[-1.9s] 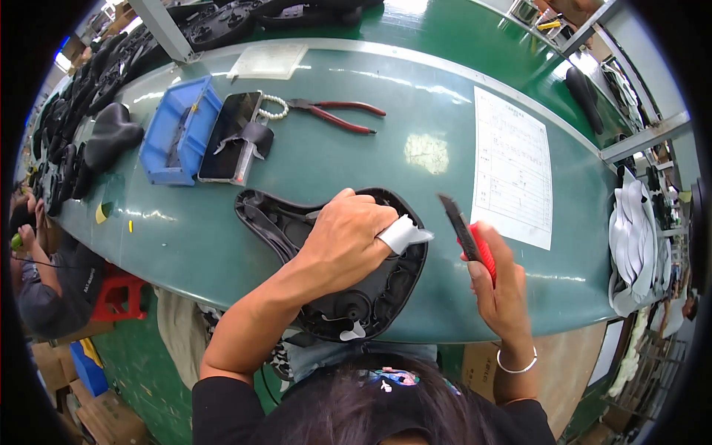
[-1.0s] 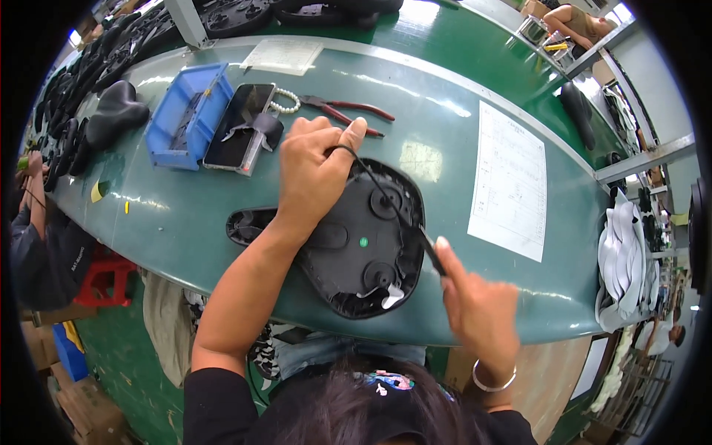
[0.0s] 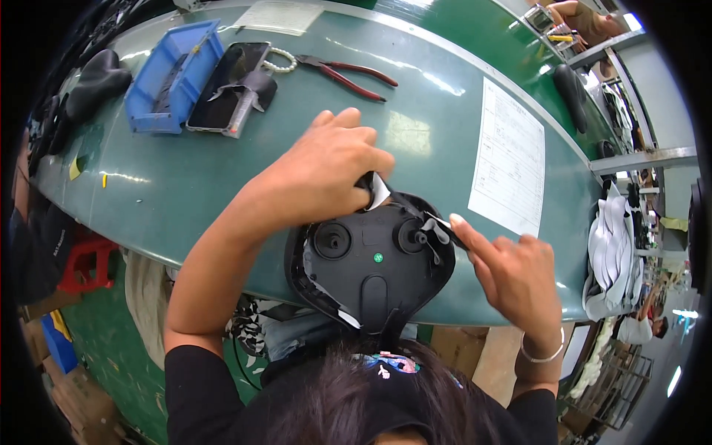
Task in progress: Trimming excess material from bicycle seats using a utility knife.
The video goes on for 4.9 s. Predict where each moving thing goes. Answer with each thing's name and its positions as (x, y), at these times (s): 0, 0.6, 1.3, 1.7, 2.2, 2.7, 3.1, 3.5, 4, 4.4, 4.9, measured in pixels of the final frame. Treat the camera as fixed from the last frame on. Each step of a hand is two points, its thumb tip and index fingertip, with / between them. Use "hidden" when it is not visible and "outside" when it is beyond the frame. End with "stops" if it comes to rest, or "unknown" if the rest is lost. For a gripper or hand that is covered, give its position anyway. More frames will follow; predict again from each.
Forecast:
red utility knife: (458, 239) (446, 304) (480, 305) (496, 273) (544, 157) (565, 112) (543, 88) (504, 151) (487, 209) (473, 197) (469, 271)
black bicycle seat: (373, 265) (362, 277) (351, 261) outside outside outside outside outside outside outside hidden
black bicycle seat: (570, 96) (570, 96) (570, 96) (570, 96) (570, 96) (554, 69) (551, 70) (491, 61) (388, 186) (385, 177) (359, 211)
long black and white vinyl strip: (378, 191) (215, 139) (235, 137) (256, 113) (366, 249) (366, 249) (366, 249) (366, 249) (366, 249) hidden hidden
right hand: (483, 256)/(460, 216) (447, 323)/(458, 284) (464, 316)/(483, 285) (485, 279)/(492, 260) (528, 157)/(533, 152) (561, 103)/(566, 107) (536, 82)/(542, 80) (480, 163)/(477, 135) (483, 223)/(489, 196) (478, 214)/(456, 187) (445, 286)/(468, 247)

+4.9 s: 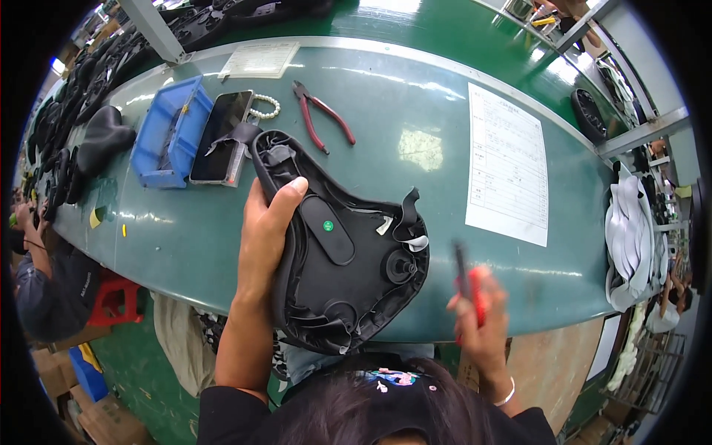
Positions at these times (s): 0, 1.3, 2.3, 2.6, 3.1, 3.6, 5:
red utility knife: (469, 289) (442, 252) (451, 235) (438, 233) (450, 232) (442, 278) (439, 260)
black bicycle seat: (339, 251) (352, 253) (346, 237) stops
thin black vinyl scrap: (409, 211) (404, 193) (382, 193) (385, 181) (336, 137) hidden (305, 177)
left hand: (297, 178)/(298, 177) (424, 214)/(410, 236) (364, 188)/(364, 176) (394, 175)/(360, 186) (351, 134)/(339, 128) (358, 153)/(339, 161) (375, 162)/(366, 170)
right hand: (447, 307)/(467, 266) (455, 282)/(444, 237) (456, 253)/(448, 211) (451, 251)/(439, 210) (455, 247)/(444, 205) (455, 299)/(448, 256) (456, 283)/(445, 246)

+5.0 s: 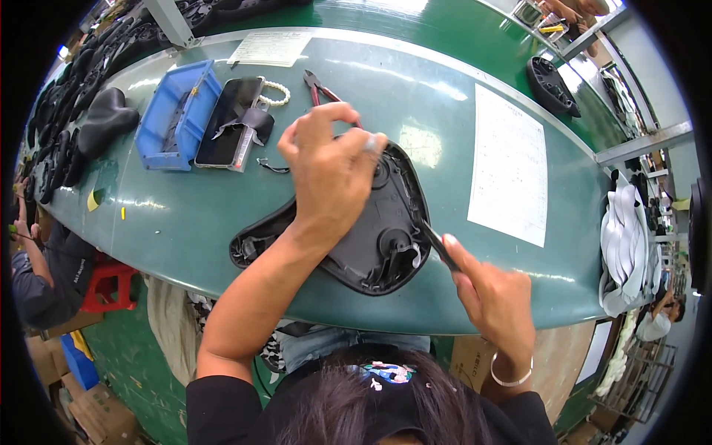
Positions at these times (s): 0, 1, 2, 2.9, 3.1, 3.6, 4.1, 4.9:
red utility knife: (443, 251) (459, 278) (509, 265) (510, 82) (503, 75) (510, 108) (501, 174) (450, 277)
black bicycle seat: (350, 225) (376, 289) (365, 214) outside stops
black bicycle seat: (552, 86) (552, 86) (552, 86) (531, 62) (518, 53) (475, 57) (413, 165) (397, 202)
wide black and white vinyl scrap: hidden (373, 244) hidden (245, 248) stops
left hand: (386, 152)/(376, 159) (355, 243)/(345, 223) (345, 158)/(340, 163) (371, 227)/(362, 201) (448, 202)/(439, 190) (420, 128)/(424, 127) (393, 108)/(402, 126) (373, 156)/(369, 149)
right hand: (458, 275)/(450, 238) (484, 305)/(464, 270) (493, 271)/(503, 254) (501, 78)/(513, 71) (495, 75)/(504, 68) (502, 104)/(504, 96) (480, 185)/(482, 163) (443, 300)/(464, 260)

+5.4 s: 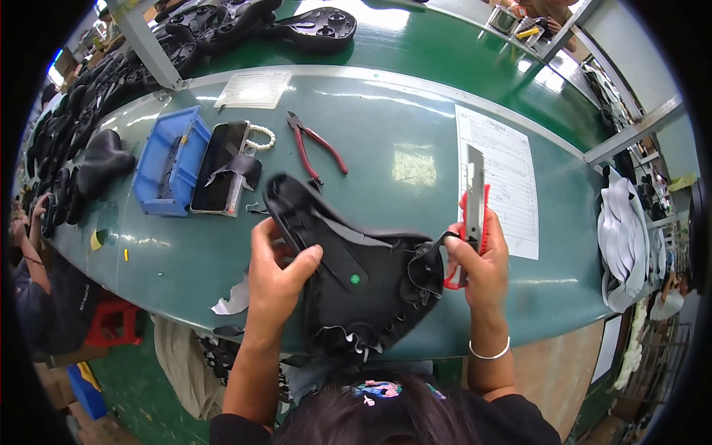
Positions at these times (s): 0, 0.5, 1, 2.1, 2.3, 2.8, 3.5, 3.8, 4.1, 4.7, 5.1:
red utility knife: (474, 217) (471, 272) (449, 321) (437, 279) (464, 244) (470, 286) (447, 284) (442, 333) (494, 283) (507, 198) (436, 247)
black bicycle seat: (362, 276) (365, 289) (369, 298) (342, 243) (388, 282) (404, 317) (396, 266) (410, 287) (381, 285) (336, 26) (355, 28)
long black and white vinyl strip: (436, 251) (405, 277) (345, 255) (353, 177) (327, 231) (284, 212) (276, 276) (276, 276) (276, 276) (276, 276) hidden
small crumpled vinyl scrap: hidden hidden hidden hidden hidden hidden (438, 263) (447, 265) (451, 274) (451, 274) (422, 294)
left hand: (313, 250)/(287, 219) (409, 280)/(384, 286) (286, 197)/(310, 217) (366, 162)/(350, 170) (335, 209)/(346, 215) (240, 239)/(238, 214) (384, 300)/(363, 248) (413, 341)/(393, 296) (387, 338)/(363, 297) (373, 194)/(338, 150) (218, 307)/(199, 298)
right hand: (452, 239)/(461, 205) (468, 288)/(471, 247) (455, 347)/(457, 308) (459, 289)/(441, 255) (471, 259)/(446, 232) (493, 304)/(472, 273) (446, 304)/(457, 267) (437, 343)/(453, 305) (467, 299)/(490, 262) (495, 201)/(495, 191) (419, 243)/(419, 226)

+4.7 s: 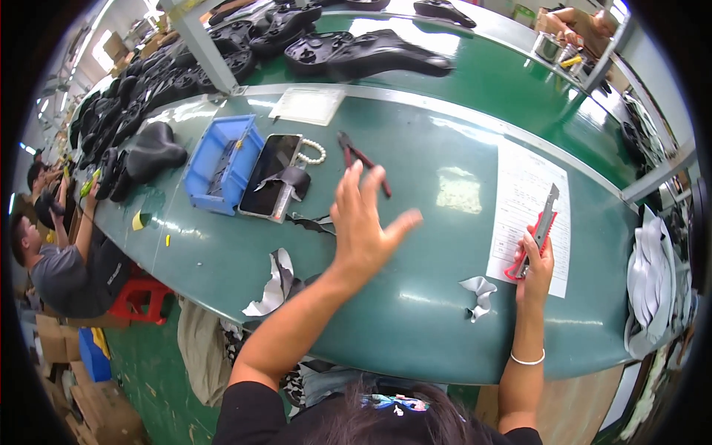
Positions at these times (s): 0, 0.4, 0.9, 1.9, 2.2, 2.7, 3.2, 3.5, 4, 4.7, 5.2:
red utility knife: (540, 234) (464, 276) (479, 224) (458, 218) (456, 216) (474, 171) (462, 168) (448, 166) (474, 180) (454, 181) (451, 182)
black bicycle seat: (384, 56) (313, 59) stops
thin black vinyl scrap: (315, 224) (315, 224) (285, 263) hidden hidden hidden hidden hidden hidden hidden hidden
small crumpled vinyl scrap: (479, 297) (445, 319) (388, 368) hidden hidden hidden hidden hidden hidden hidden hidden
curved dark gray vinyl scrap: (289, 180) (289, 180) (289, 180) (270, 221) (246, 297) stops
left hand: (410, 219)/(382, 174) (250, 303)/(233, 292) (366, 263)/(346, 225) (294, 246)/(291, 243) (253, 286)/(247, 277) (462, 227)/(459, 219) (481, 304)/(518, 301) (477, 270)/(505, 269) (391, 157)/(422, 163) (381, 158)/(421, 170) (383, 156)/(421, 173)
right hand: (527, 235)/(528, 225) (449, 270)/(452, 254) (464, 224)/(464, 213) (445, 233)/(448, 220) (443, 228)/(446, 219) (464, 171)/(460, 167) (448, 171)/(448, 168) (436, 169)/(440, 172) (475, 177)/(462, 170) (440, 199)/(438, 180) (440, 201)/(435, 183)

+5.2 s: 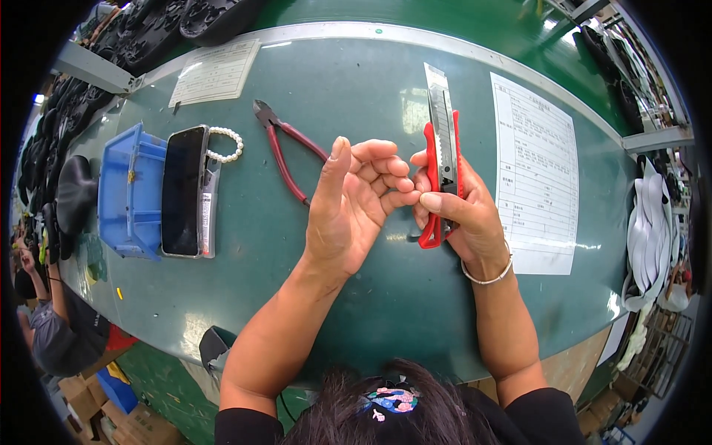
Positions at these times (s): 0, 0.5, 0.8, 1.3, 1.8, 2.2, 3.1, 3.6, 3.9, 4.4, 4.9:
red utility knife: (442, 158) (437, 161) (432, 159) (422, 167) (419, 165) (418, 167) (415, 165) (416, 167) (412, 166) stops
left hand: (328, 137)/(392, 150) (328, 138)/(391, 153) (330, 138)/(392, 154) (333, 153)/(384, 164) (350, 153)/(390, 163) unknown
right hand: (427, 195)/(415, 156) (422, 200)/(410, 159) (420, 199)/(410, 159) (408, 207)/(401, 167) (407, 201)/(398, 168) (406, 196)/(398, 165) (403, 198)/(397, 168) (404, 198)/(398, 165) (401, 199)/(394, 167) stops

